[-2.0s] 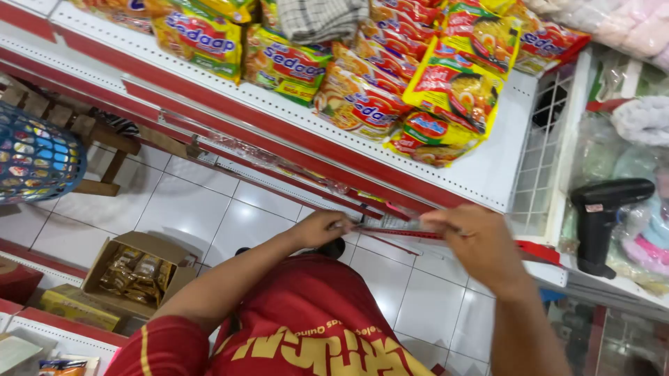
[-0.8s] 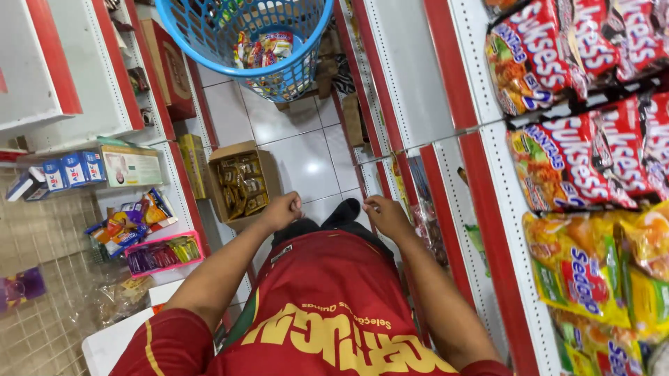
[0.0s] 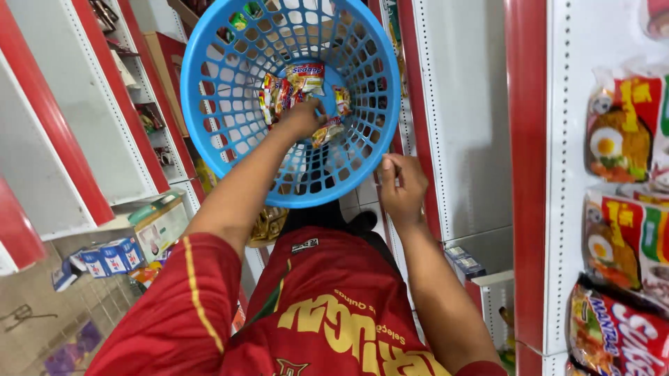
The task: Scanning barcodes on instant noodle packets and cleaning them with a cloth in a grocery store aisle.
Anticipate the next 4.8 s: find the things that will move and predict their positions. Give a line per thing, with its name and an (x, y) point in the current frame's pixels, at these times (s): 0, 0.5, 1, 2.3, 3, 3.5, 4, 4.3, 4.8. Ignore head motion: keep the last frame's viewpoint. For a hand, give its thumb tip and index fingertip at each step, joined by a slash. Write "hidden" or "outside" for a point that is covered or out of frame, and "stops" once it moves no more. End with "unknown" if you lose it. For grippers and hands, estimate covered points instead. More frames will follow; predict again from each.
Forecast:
orange and white Mie Sedaap noodle packet: (342, 100) (345, 98) (334, 119) hidden hidden hidden hidden hidden outside
left hand: (327, 118)/(320, 111) (342, 133)/(340, 126) (342, 146)/(339, 142) (424, 191)/(443, 180) (511, 200)/(518, 204) (523, 220)/(523, 231) (571, 265)/(569, 248) (621, 310)/(613, 282) (655, 350)/(648, 317)
right hand: (387, 160)/(387, 156) (343, 170)/(343, 162) (346, 171)/(346, 159) (467, 243)/(475, 196) (525, 280)/(512, 267) (513, 306)/(505, 294) (574, 338)/(565, 340) outside outside

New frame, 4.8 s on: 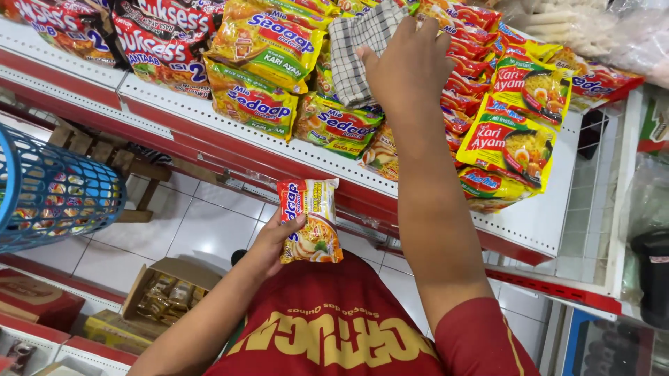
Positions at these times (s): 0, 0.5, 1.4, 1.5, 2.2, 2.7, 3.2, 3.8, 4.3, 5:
orange and white Mie Sedaap noodle packet: (309, 220) (300, 228) (270, 279) (276, 280) (271, 276) (319, 231) (367, 239) (380, 214) (434, 238) (469, 243)
grey checkered cloth: (366, 54) (368, 57) (278, 230) (273, 240) (346, 275) (290, 285) (550, 101) (441, 76) stops
black handheld barcode scanner: (654, 274) (654, 274) (654, 274) (654, 274) (654, 274) (654, 274) (654, 274) (654, 274) (654, 274) outside
left hand: (302, 217)/(307, 201) (292, 225)/(298, 208) (268, 259)/(286, 250) (271, 264)/(288, 253) (275, 252)/(298, 263) (304, 215)/(341, 233) (355, 214)/(381, 222) (367, 215)/(380, 196) (411, 240)/(415, 212) (452, 255)/(442, 228)
right hand: (362, 51)/(407, 31) (378, 48)/(415, 33) (284, 260)/(273, 218) (279, 274)/(270, 232) (340, 298)/(355, 272) (292, 314)/(280, 292) (556, 143)/(601, 114) (387, 263)/(388, 259) (456, 274)/(450, 264) (649, 269)/outside

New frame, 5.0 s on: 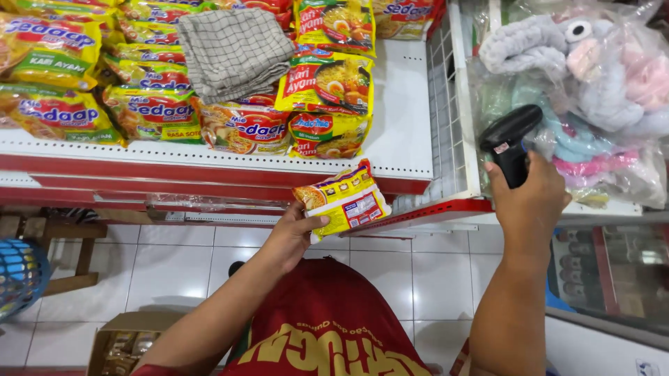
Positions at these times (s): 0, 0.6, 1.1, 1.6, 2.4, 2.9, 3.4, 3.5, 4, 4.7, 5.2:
orange and white Mie Sedaap noodle packet: (343, 202) (286, 205) (265, 199) (259, 196) (308, 213) (360, 205) (428, 133) (425, 102) (402, 24) (390, 20) (390, 22)
black handheld barcode scanner: (510, 143) (415, 228) (318, 257) (319, 251) (522, 179) (514, 137) (541, 116) stops
left hand: (325, 218)/(319, 197) (269, 225)/(269, 198) (248, 222)/(244, 196) (242, 218)/(239, 191) (288, 237)/(295, 211) (354, 237)/(352, 208) (434, 187)/(429, 169) (434, 160)/(433, 140) (424, 154)/(422, 136) stops
right hand: (491, 168)/(530, 154) (381, 243)/(389, 226) (304, 278)/(309, 271) (307, 272)/(311, 264) (481, 207)/(527, 187) (494, 174)/(514, 161) (422, 147)/(445, 112) (426, 114)/(446, 82) (406, 26)/outside (403, 25)/outside (402, 24)/outside

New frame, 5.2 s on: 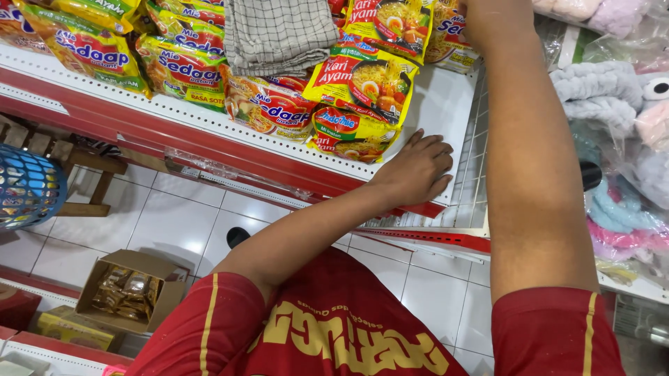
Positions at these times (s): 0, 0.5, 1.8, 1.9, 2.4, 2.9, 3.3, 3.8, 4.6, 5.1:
orange and white Mie Sedaap noodle packet: (451, 34) hidden (469, 58) stops
orange and white Mie Sedaap noodle packet: hidden hidden hidden hidden hidden hidden outside (66, 253) (68, 264) (42, 247)
left hand: (447, 179)/(446, 166) (445, 178)/(445, 167) (155, 278)/(147, 279) (139, 275)/(134, 276) (99, 266)/(98, 273) outside outside (54, 265)/(59, 270) (64, 274)/(63, 280) (34, 259)/(34, 261)

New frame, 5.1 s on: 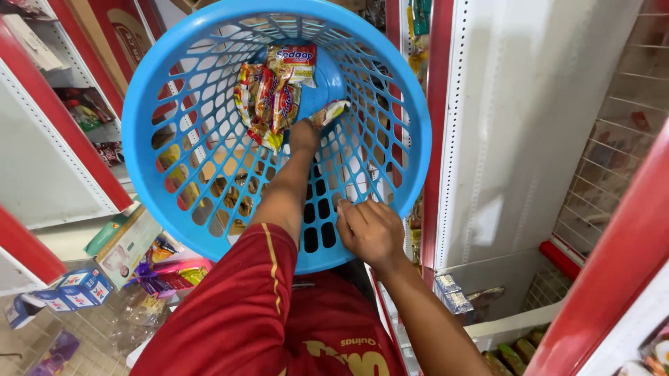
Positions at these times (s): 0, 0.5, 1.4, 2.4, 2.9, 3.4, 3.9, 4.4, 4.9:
orange and white Mie Sedaap noodle packet: (327, 115) (332, 88) (483, 227) (528, 351) outside outside outside outside outside
left hand: (316, 126)/(311, 125) (320, 83)/(314, 82) (467, 191)/(468, 185) (537, 291)/(531, 294) outside/(605, 351) outside/(605, 364) outside outside outside
right hand: (340, 206)/(341, 202) (395, 178)/(392, 170) (517, 260)/(489, 246) outside outside unknown

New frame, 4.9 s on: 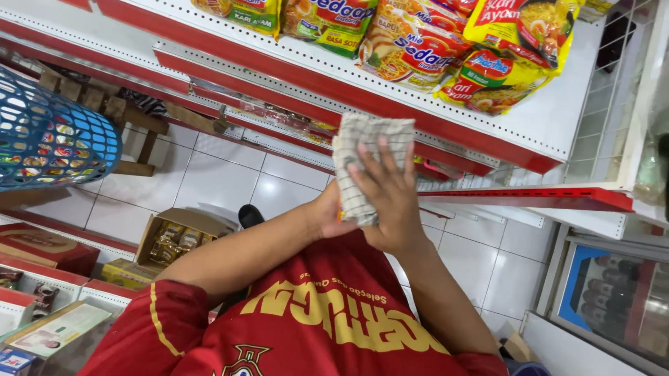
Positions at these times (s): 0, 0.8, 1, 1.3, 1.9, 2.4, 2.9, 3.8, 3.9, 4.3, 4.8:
orange and white Mie Sedaap noodle packet: (342, 212) (300, 151) (274, 134) (271, 122) (377, 182) (412, 167) (395, 162) (358, 154) (358, 155) (377, 185) (421, 194)
grey checkered cloth: (371, 165) outside outside stops
black handheld barcode scanner: hidden hidden hidden hidden outside outside outside (413, 211) (417, 211) (652, 183) outside
left hand: (359, 161)/(395, 172) (289, 134)/(318, 134) (244, 100)/(299, 109) (240, 80)/(307, 97) (360, 132)/(382, 157) (403, 175)/(403, 153) (391, 176)/(380, 151) (349, 169)/(344, 143) (346, 168)/(343, 143) (355, 180)/(365, 172) (402, 202)/(402, 186)
right hand: (355, 199)/(354, 167) outside (316, 26)/outside (318, 163)/(331, 163) (391, 215)/(397, 214) (642, 196)/(666, 183) (664, 200)/outside (400, 237)/(402, 238) (402, 237)/(405, 237) (592, 209)/(635, 195) (656, 164)/outside

